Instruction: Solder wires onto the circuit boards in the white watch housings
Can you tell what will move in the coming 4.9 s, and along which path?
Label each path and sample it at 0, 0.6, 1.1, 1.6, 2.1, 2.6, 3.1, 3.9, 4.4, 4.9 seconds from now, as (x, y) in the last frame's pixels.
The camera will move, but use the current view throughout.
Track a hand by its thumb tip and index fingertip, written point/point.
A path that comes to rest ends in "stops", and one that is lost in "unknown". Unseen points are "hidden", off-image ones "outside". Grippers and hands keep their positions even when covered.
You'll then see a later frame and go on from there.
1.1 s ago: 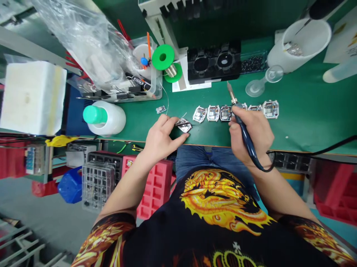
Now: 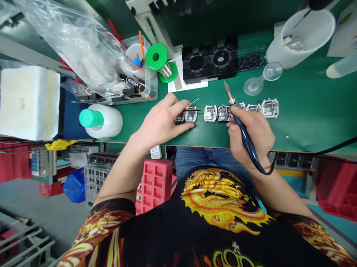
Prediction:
dark blue soldering iron: (242, 128) (235, 136) (245, 127) (252, 141) (249, 139) (249, 139) (249, 139) (249, 139) (259, 140) (270, 141)
black tweezers: (191, 111) (211, 146) (189, 141) (207, 132) (209, 129) (209, 129) (209, 128) (210, 128) (215, 134) (223, 127)
solder wire: (194, 102) (185, 102) (176, 102) (180, 97) (183, 98) (182, 97) (182, 97) (182, 97) (186, 96) (193, 95)
left hand: (192, 125)/(192, 108) (205, 145)/(207, 138) (202, 133)/(202, 134) (202, 122)/(203, 123) (202, 121)/(203, 123) (203, 122)/(203, 123) (203, 121)/(203, 123) (203, 121)/(203, 122) (208, 123)/(209, 124) (215, 121)/(215, 122)
right hand: (231, 126)/(231, 109) (216, 135)/(216, 122) (228, 127)/(229, 113) (230, 130)/(225, 124) (228, 128)/(221, 122) (227, 127)/(220, 121) stops

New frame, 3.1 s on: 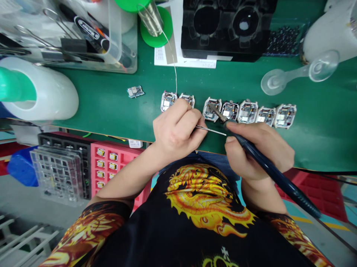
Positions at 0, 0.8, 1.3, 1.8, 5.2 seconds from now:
dark blue soldering iron: (261, 160) (261, 160) (274, 163) (286, 166) hidden
black tweezers: (207, 129) (207, 129) (215, 140) (225, 131) (243, 131)
solder wire: (176, 78) (176, 78) (182, 78) (194, 79) (208, 70)
left hand: (201, 119)/(200, 122) (201, 119)/(201, 121) (208, 124)/(210, 126) (216, 121)/(217, 124) (235, 121)/(236, 120)

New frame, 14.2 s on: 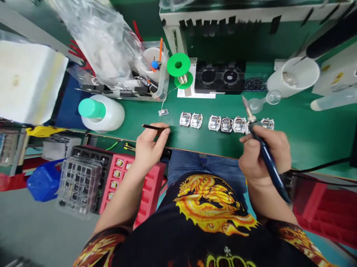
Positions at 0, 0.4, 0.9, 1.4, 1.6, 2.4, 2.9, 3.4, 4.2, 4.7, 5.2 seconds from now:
dark blue soldering iron: (264, 150) (238, 135) (238, 134) (238, 134) (238, 134) (238, 135) (240, 136) (244, 136) (258, 155) stops
black tweezers: (156, 128) (167, 122) (193, 120) (193, 118) (192, 118) (195, 119) (196, 114) (200, 106) (205, 100) (206, 101) (208, 103)
left hand: (168, 132)/(169, 128) (188, 127)/(187, 123) (209, 120)/(210, 117) (209, 121)/(210, 118) (209, 120)/(210, 117) (210, 119)/(212, 118) (209, 119)/(211, 117) (214, 117)/(210, 117) (214, 120)/(214, 118) (217, 120)/(214, 118) (214, 120)/(215, 120)
right hand: (240, 140)/(245, 128) (227, 134)/(230, 117) (227, 133)/(229, 115) (227, 133)/(228, 116) (227, 133)/(228, 116) (227, 134)/(227, 117) (228, 135)/(230, 118) (231, 137)/(232, 119) (234, 145)/(234, 135) stops

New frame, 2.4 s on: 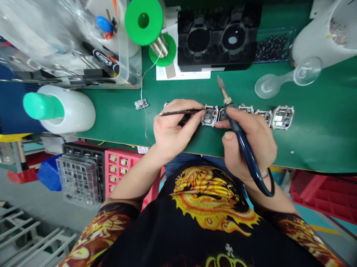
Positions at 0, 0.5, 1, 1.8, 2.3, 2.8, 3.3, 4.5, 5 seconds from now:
dark blue soldering iron: (242, 137) (245, 140) (251, 142) (271, 169) (270, 170) (269, 170) (268, 172) (262, 168) (263, 171)
black tweezers: (182, 112) (183, 105) (188, 93) (193, 83) (194, 85) (197, 87) (204, 84) (211, 90) (211, 91)
white watch housing: (210, 116) (210, 116) (210, 116) (207, 121) stops
left hand: (204, 111)/(205, 110) (202, 110)/(204, 108) (208, 108)/(203, 107) (209, 114)/(208, 111) (212, 113)/(208, 111) (208, 114)/(209, 113) (209, 117)/(206, 112) (199, 117)/(205, 110) (203, 117)/(204, 109)
right hand: (225, 134)/(227, 111) (227, 136)/(231, 112) (231, 139)/(234, 116) (236, 148)/(236, 137) (236, 147)/(235, 136) (236, 147)/(236, 135) (233, 148)/(229, 141) (227, 143)/(221, 137) (227, 144)/(222, 137)

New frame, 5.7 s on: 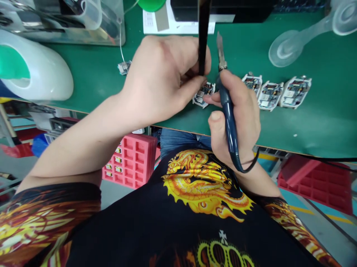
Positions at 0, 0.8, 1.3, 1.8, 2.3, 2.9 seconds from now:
black tweezers: (203, 39) (165, 60) (165, 64) (169, 68) (169, 62) (188, 35)
left hand: (203, 83)/(206, 77) (196, 86)/(199, 81) (196, 87)/(199, 83) (198, 89)/(201, 86) (199, 85)/(198, 88) (207, 87)/(203, 77)
right hand: (216, 118)/(220, 71) (212, 115)/(218, 74) stops

